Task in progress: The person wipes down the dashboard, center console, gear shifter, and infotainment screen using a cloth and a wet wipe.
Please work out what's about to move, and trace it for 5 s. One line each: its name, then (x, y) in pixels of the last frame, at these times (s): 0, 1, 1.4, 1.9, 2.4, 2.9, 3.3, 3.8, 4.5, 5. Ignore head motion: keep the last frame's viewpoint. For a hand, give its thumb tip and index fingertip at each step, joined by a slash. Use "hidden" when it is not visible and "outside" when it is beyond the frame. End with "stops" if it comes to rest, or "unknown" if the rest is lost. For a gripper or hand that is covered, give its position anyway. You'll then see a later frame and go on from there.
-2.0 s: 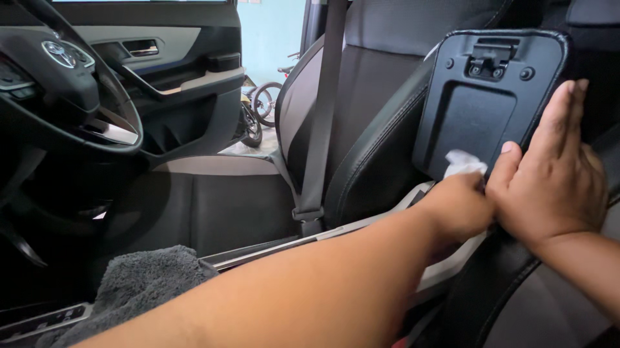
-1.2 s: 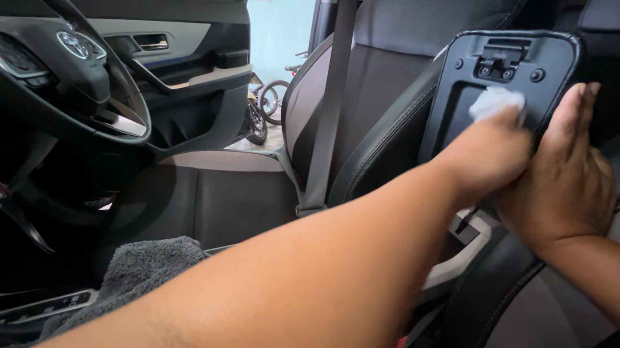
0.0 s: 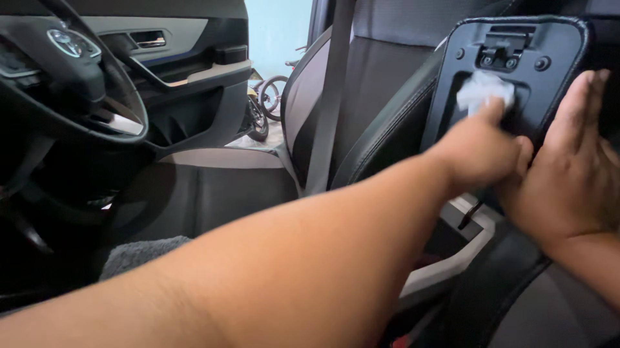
white wet wipe: (482, 92) (469, 123) (425, 178) (396, 293) (360, 254) (325, 260) (379, 233) (445, 200) (447, 223) (454, 210)
left hand: (524, 141)/(513, 116) (494, 170)/(493, 136) (435, 204)/(447, 195) (326, 279)/(345, 254) outside/(337, 283) outside/(334, 304) outside/(338, 303) outside/(337, 293) outside/(338, 294) outside/(335, 293)
right hand: (523, 147)/(597, 78) (499, 160)/(494, 129) (434, 206)/(426, 167) (404, 292)/(387, 280) (367, 246)/(368, 245) (332, 271)/(326, 266) (338, 295)/(330, 291) (441, 241)/(441, 241) (440, 256)/(442, 261) (442, 269)/(445, 270)

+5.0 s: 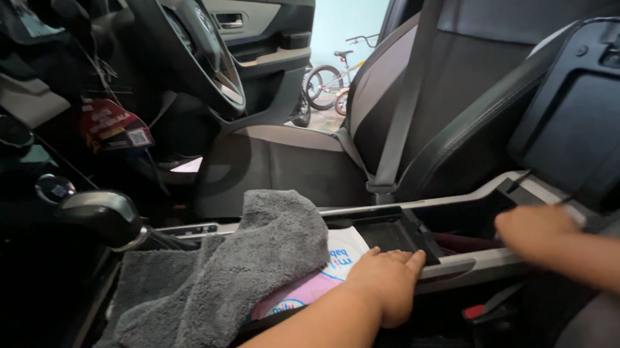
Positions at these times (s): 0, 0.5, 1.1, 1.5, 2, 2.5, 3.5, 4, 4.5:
white wet wipe: (535, 186) (547, 171) (564, 193) (566, 191) (541, 201) hidden hidden (394, 189) (372, 205)
left hand: (404, 298)/(422, 251) (404, 296)/(420, 247) (405, 296)/(422, 248) (410, 289)/(417, 259) (483, 259)/(470, 242) (463, 271)/(464, 231) (437, 294)/(454, 242) (436, 298)/(453, 239) (405, 243)/(395, 248)
right hand: (519, 241)/(518, 243) (554, 206)/(553, 207) (541, 232)/(539, 231) (532, 227)/(530, 231) (516, 237)/(511, 237) (502, 197)/(496, 196) (447, 193)/(438, 189) (398, 202)/(390, 199) (389, 227)/(382, 220)

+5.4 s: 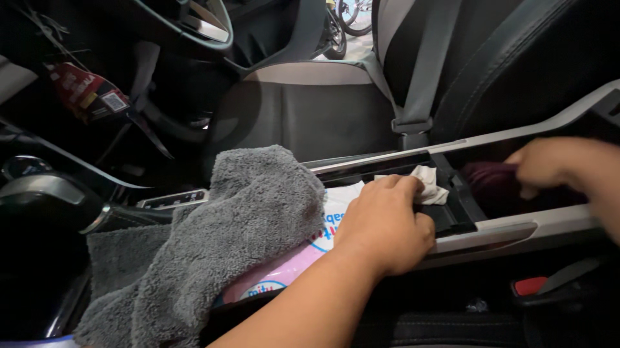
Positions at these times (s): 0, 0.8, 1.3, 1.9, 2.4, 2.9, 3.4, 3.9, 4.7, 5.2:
white wet wipe: (426, 185) (427, 190) (425, 192) (424, 192) (425, 196) (385, 171) (324, 129) (276, 95) (476, 128) (529, 175)
maroon fabric pouch: (492, 180) (500, 172) (483, 203) (480, 178) (469, 91) (470, 170) (408, 256) outside hidden hidden
left hand: (419, 220)/(414, 193) (421, 225)/(414, 193) (420, 230)/(412, 200) (420, 223)/(414, 200) (418, 228)/(404, 206) (374, 169)/(367, 164) (315, 126)/(310, 120) (265, 91)/(264, 86) (368, 181)/(364, 167) (409, 220)/(412, 185)
right hand: (525, 195)/(496, 185) (541, 188)/(537, 173) (488, 224)/(479, 207) (489, 195)/(486, 188) (510, 36)/(518, 22) (479, 107)/(458, 107) (376, 183)/(349, 182) outside (483, 121)/(479, 118) (534, 172)/(539, 167)

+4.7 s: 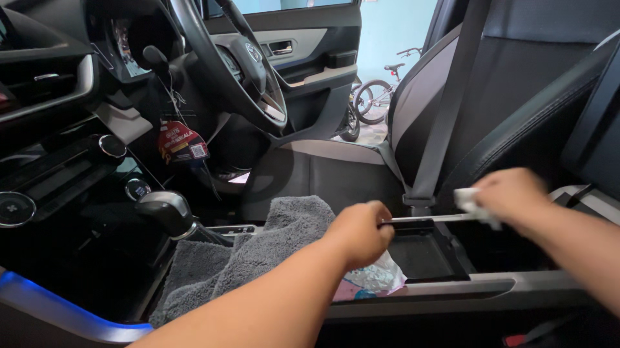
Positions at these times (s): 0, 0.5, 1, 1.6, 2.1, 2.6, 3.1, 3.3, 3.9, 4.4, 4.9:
white wet wipe: (473, 203) (518, 248) (498, 276) (492, 254) (397, 221) (408, 245) (344, 241) (344, 238) (349, 260) (386, 242) (366, 244)
gray microfiber cloth: (252, 256) (252, 256) (252, 256) (252, 256) (249, 255) (227, 259) (230, 261) (236, 260) stops
pink and white baby wipes pack: (368, 280) (368, 280) (368, 280) (368, 280) (286, 289) (261, 297) (253, 305) (252, 304) (241, 303) (233, 297) (239, 304)
left hand: (390, 230)/(386, 220) (422, 264)/(423, 238) (452, 246)/(457, 232) (430, 242)/(430, 218) (377, 284)/(372, 241) (346, 281)/(340, 248) (342, 326)/(341, 265) (344, 309)/(340, 256) (344, 299)/(335, 265) (349, 296)/(338, 260) (354, 304)/(342, 267)
right hand: (478, 198)/(474, 195) (522, 246)/(526, 243) (506, 274)/(503, 277) (483, 239)/(490, 248) (395, 251)/(384, 248) (411, 249)/(417, 246) (348, 244)/(339, 229) (346, 238)/(350, 235) (352, 264)/(351, 261) (401, 245)/(402, 242) (376, 248)/(369, 239)

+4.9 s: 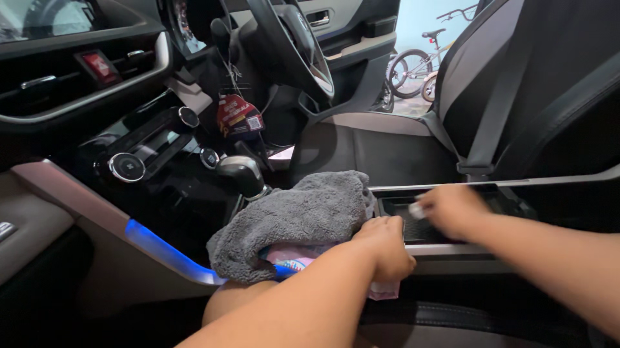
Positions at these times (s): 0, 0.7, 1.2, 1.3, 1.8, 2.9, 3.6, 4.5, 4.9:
white wet wipe: (417, 210) (407, 218) (400, 211) (401, 216) (405, 226) (399, 200) (478, 191) (486, 225) (423, 215)
pink and white baby wipes pack: (302, 258) (316, 255) (312, 260) (312, 261) (308, 264) (310, 258) (389, 275) (387, 276) (394, 277)
left hand: (411, 261)/(396, 229) (407, 263)/(396, 219) (403, 278)/(395, 239) (402, 281)/(395, 241) (398, 291)/(394, 248) (417, 263)/(398, 231) (414, 212)/(397, 194) (408, 214)/(394, 203) (413, 215)/(396, 204)
right hand: (427, 213)/(419, 205) (410, 218)/(413, 214) (404, 212)/(401, 206) (406, 220)/(404, 214) (417, 236)/(403, 234) (406, 212)/(397, 205) (492, 194)/(487, 199) (498, 225)/(509, 226) (433, 225)/(419, 221)

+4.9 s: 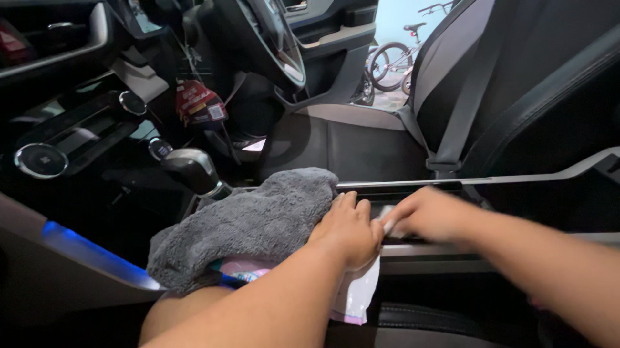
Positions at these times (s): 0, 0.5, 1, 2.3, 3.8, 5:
white wet wipe: (389, 220) (421, 202) (443, 199) (347, 210) (334, 180) (351, 205)
gray microfiber cloth: (247, 224) (246, 223) (247, 226) (232, 241) (232, 237) (211, 237)
pink and white baby wipes pack: (355, 288) (353, 293) (357, 296) (344, 305) (345, 311) (323, 311)
left hand: (378, 221)/(362, 208) (378, 223)/(361, 200) (379, 225)/(363, 210) (354, 261)/(305, 204) (355, 242)/(328, 184) (291, 282)/(291, 247)
right hand: (399, 232)/(385, 226) (428, 208)/(421, 205) (459, 207)/(453, 207) (365, 217)/(348, 214) (336, 203)/(333, 198) (348, 203)/(345, 208)

